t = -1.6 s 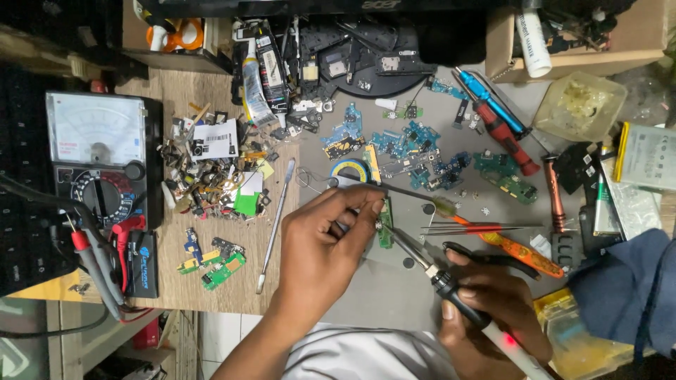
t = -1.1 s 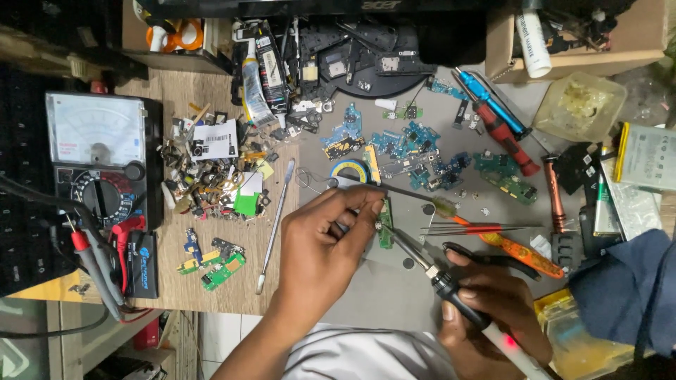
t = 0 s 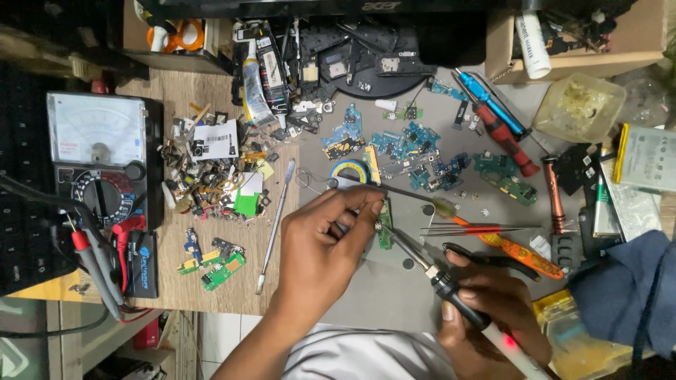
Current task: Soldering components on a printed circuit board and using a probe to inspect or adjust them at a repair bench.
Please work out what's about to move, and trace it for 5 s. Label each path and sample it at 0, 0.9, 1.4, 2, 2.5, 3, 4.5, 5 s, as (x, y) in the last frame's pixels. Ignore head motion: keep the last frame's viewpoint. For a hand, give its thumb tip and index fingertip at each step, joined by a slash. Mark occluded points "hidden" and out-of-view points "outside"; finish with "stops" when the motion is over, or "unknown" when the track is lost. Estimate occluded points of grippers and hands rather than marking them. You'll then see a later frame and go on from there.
right hand: (444, 303)/(462, 290) (463, 301)/(463, 283) (457, 293)/(451, 286) (459, 294)/(449, 292) (460, 299)/(461, 280) (463, 290)/(448, 283) (468, 292)/(454, 284) (486, 295)/(465, 264)

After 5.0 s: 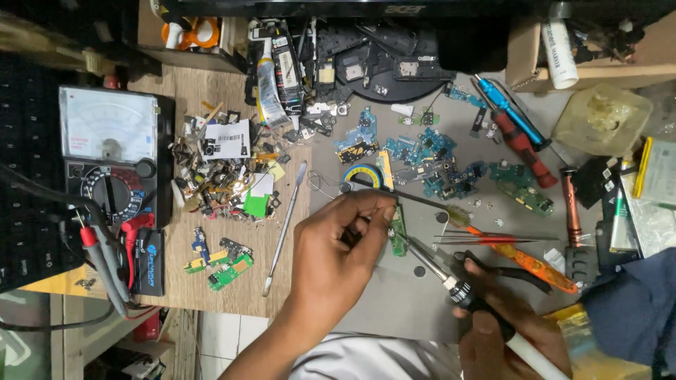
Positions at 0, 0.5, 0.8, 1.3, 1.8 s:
right hand: (495, 304)/(475, 272) (487, 320)/(483, 292) (477, 309)/(473, 297) (475, 313)/(474, 296) (487, 306)/(476, 291)

